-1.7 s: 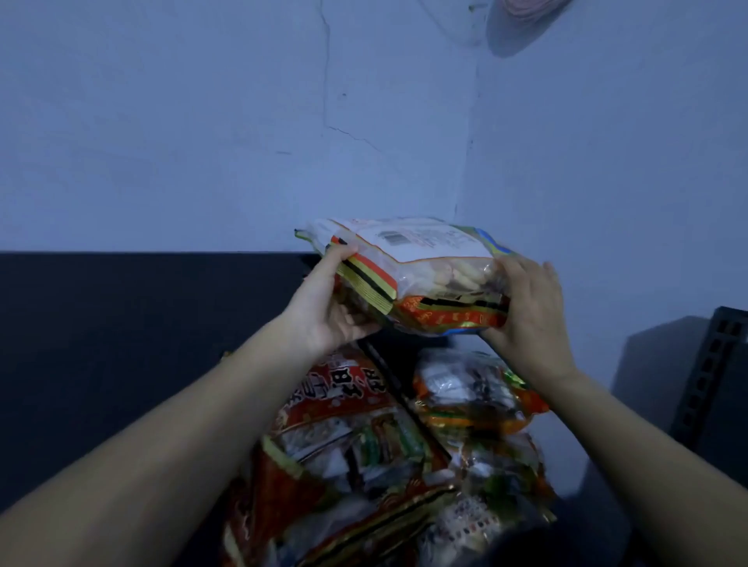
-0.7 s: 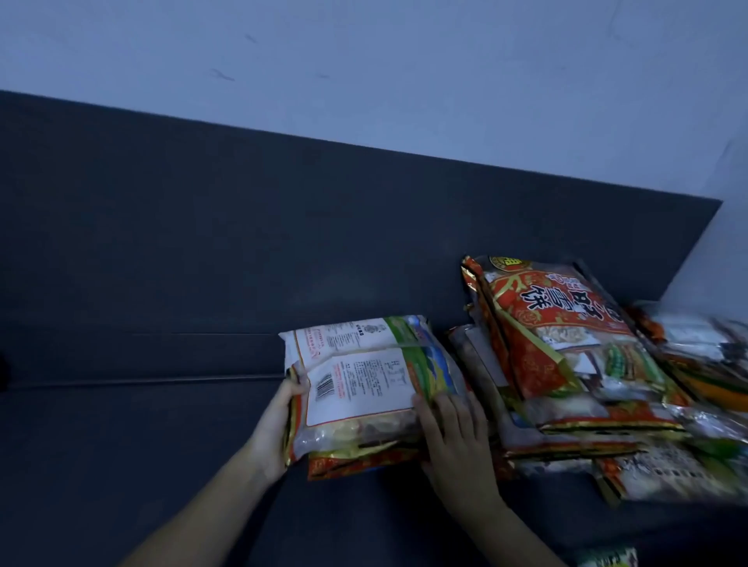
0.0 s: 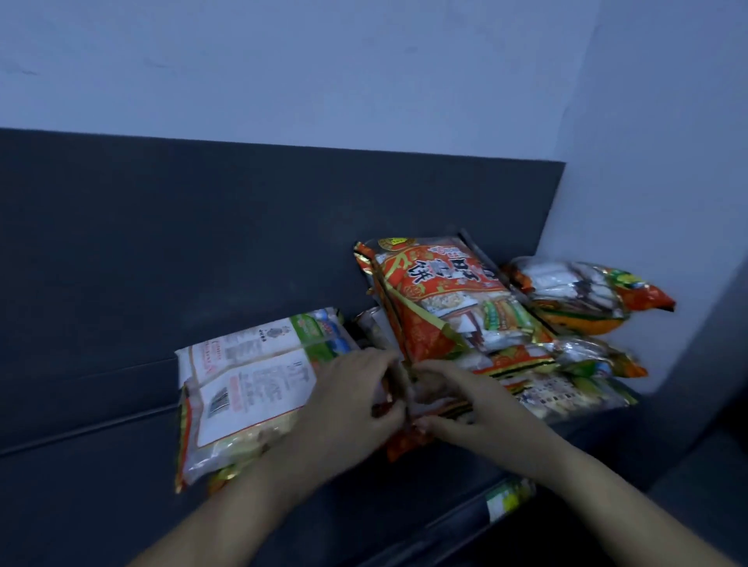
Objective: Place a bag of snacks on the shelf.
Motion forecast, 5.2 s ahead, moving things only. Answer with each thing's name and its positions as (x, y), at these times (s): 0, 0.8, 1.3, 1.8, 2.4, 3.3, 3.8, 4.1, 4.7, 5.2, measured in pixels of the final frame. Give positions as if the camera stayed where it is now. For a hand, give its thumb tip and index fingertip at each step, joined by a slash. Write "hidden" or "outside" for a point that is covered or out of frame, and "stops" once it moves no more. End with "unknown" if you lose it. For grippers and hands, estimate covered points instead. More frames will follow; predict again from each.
red snow cracker bag with green-striped back: (584, 286) (580, 283) (563, 284) (558, 205) (307, 304) (306, 337) (264, 323) stops
orange and white senbei bag: (579, 320) (579, 320) (579, 320) (579, 320) (579, 320) (579, 320) (579, 320) (579, 320) (563, 299) (560, 303)
left hand: (410, 400)/(407, 363) (566, 306)/(549, 256) (545, 291)/(531, 270) (522, 214)/(518, 181) (258, 365)/(242, 328) (344, 409)/(314, 319) (566, 400)/(577, 340) unknown
right hand: (415, 416)/(406, 366) (631, 317)/(646, 296) (593, 299)/(602, 283) (605, 209)/(619, 186) (343, 321)/(341, 283) (420, 389)/(415, 339) (587, 346)/(582, 320) unknown

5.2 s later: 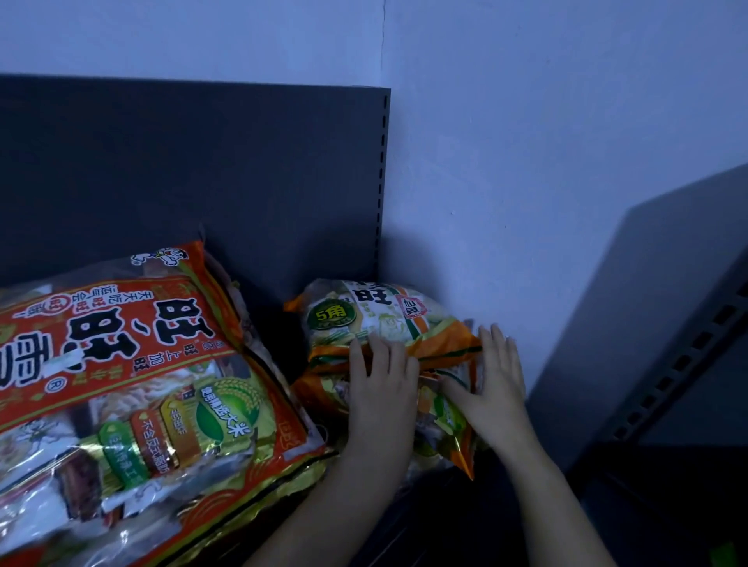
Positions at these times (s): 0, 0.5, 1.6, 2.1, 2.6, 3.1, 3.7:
orange and white senbei bag: (380, 321) (381, 332) (401, 333) (415, 331) (463, 211) hidden hidden
orange and white senbei bag: (430, 409) (430, 409) (408, 423) (415, 429) (442, 363) hidden hidden
left hand: (387, 407)/(385, 377) (402, 386)/(409, 342) (365, 311)/(292, 308) (399, 324)/(313, 324) (418, 212)/(314, 207) unknown
right hand: (438, 374)/(481, 317) (465, 357)/(462, 374) (434, 378)/(450, 355) (469, 400)/(461, 328) (529, 321)/(539, 234) (102, 216)/(164, 85) unknown

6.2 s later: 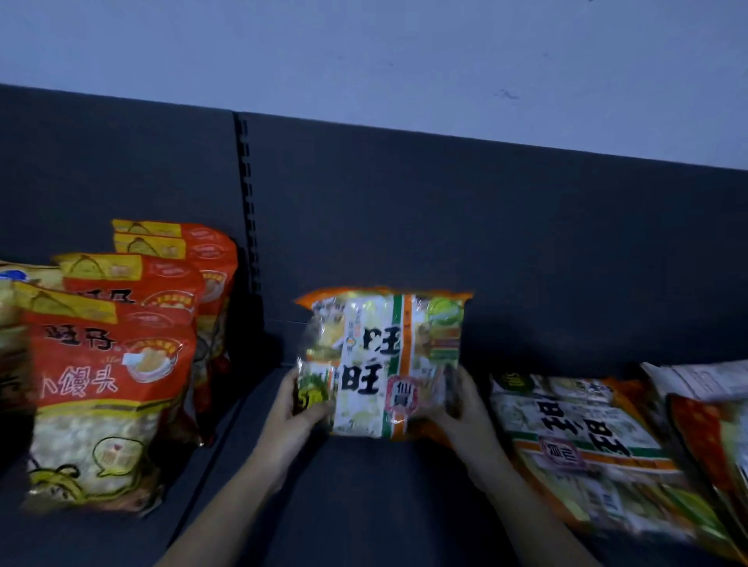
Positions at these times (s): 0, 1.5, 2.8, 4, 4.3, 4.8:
orange and white senbei bag: (380, 362) (385, 297) stops
orange and white senbei bag: (590, 450) (568, 446) (411, 375) (383, 387) stops
left hand: (339, 404)/(320, 363) (575, 463)/(534, 433) (397, 420)/(358, 374) (339, 411)/(309, 381) (334, 407)/(317, 374) (325, 412)/(313, 383)
right hand: (422, 399)/(439, 358) (610, 455)/(616, 446) (509, 327)/(511, 322) (412, 448)/(439, 399) (406, 434)/(423, 396) (408, 441)/(420, 409)

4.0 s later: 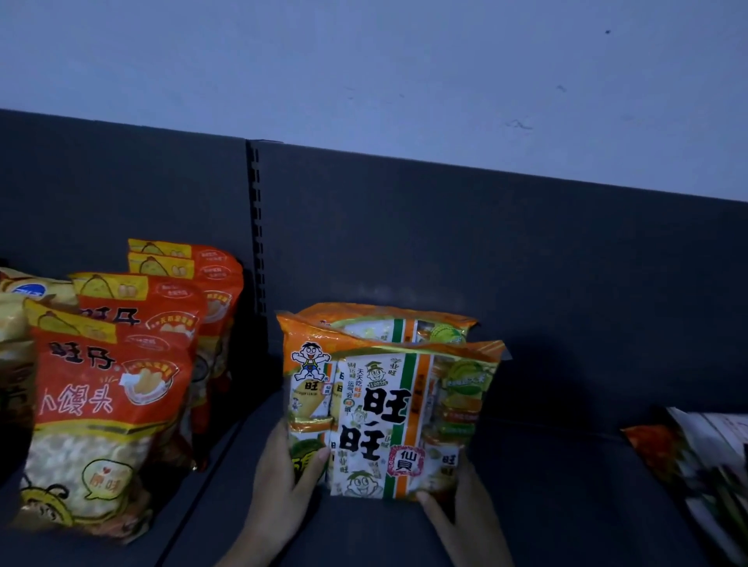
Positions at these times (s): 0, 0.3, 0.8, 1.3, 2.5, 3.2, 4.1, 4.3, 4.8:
red snow cracker bag with green-striped back: outside outside outside outside outside (744, 565) (736, 470) (716, 474) outside
orange and white senbei bag: (386, 415) (378, 411) (385, 410) (387, 410) (345, 387) (345, 387) (345, 387) (345, 387) hidden
left hand: (333, 443)/(307, 407) (329, 438)/(313, 402) (319, 444)/(309, 410) (317, 442)/(308, 414) outside/(611, 546) outside outside outside outside
right hand: (410, 487)/(442, 435) (403, 472)/(425, 431) (405, 480)/(420, 445) (402, 482)/(422, 449) outside/(717, 549) outside outside outside outside

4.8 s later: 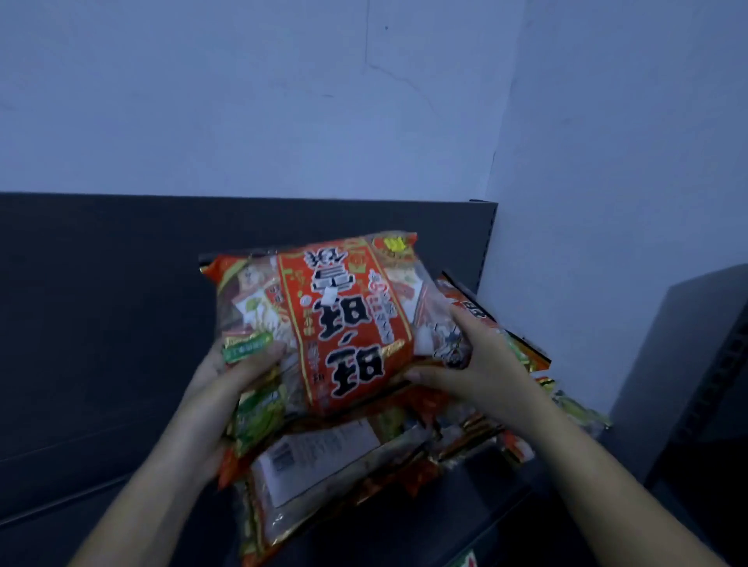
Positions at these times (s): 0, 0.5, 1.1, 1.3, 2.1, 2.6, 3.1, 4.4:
red snow cracker bag with green-striped back: (333, 327) (409, 294) (409, 297) (418, 291) stops
pale yellow rice cracker bag: (575, 413) (575, 413) (575, 413) (575, 413) (550, 402) (558, 407) (600, 349) outside
left hand: (304, 352)/(287, 323) (416, 275)/(381, 251) (420, 266)/(388, 251) (430, 274)/(396, 251) (554, 502)/(543, 439) (518, 501)/(529, 447) (583, 455)/(585, 378) outside
right hand: (403, 374)/(413, 307) (470, 296)/(459, 270) (488, 297)/(496, 262) (505, 295)/(513, 267) (563, 405)/(581, 407) (562, 400)/(574, 413) (639, 327)/(652, 338) (145, 547)/(145, 452)

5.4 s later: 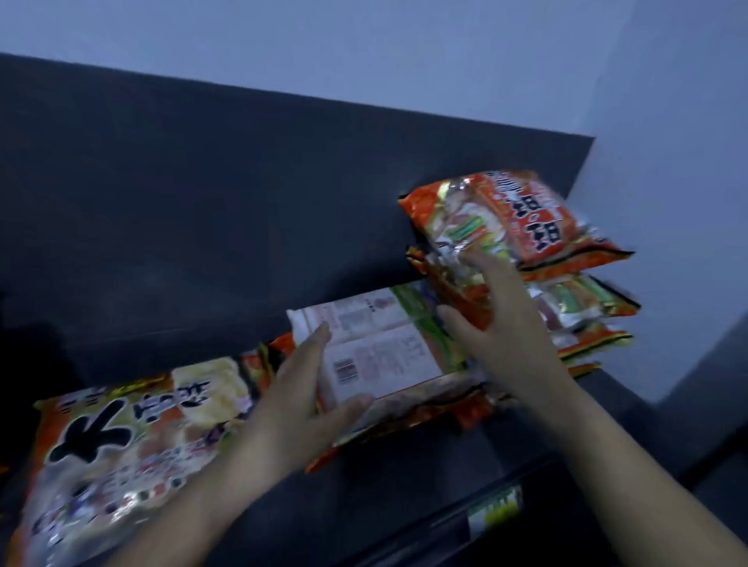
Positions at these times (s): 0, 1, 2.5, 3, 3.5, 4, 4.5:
red snow cracker bag with green-striped back: (508, 224) (567, 253) (556, 269) stops
snack bag with white, green and blue back: hidden (512, 291) (519, 309) (491, 289) (286, 265) (141, 433) (143, 426)
red snow cracker bag with gold trim: (561, 304) (566, 324) (561, 337) stops
left hand: (379, 394)/(330, 308) (576, 330)/(546, 263) (542, 323)/(496, 283) (476, 283)/(469, 225) (258, 296)/(205, 197) (111, 460)/(68, 383) (242, 404)/(205, 335)
right hand: (437, 305)/(455, 254) (572, 317)/(591, 260) (546, 375)/(559, 331) (495, 374)/(528, 305) (347, 360)/(367, 261) (210, 513)/(214, 383) (254, 461)/(274, 327)

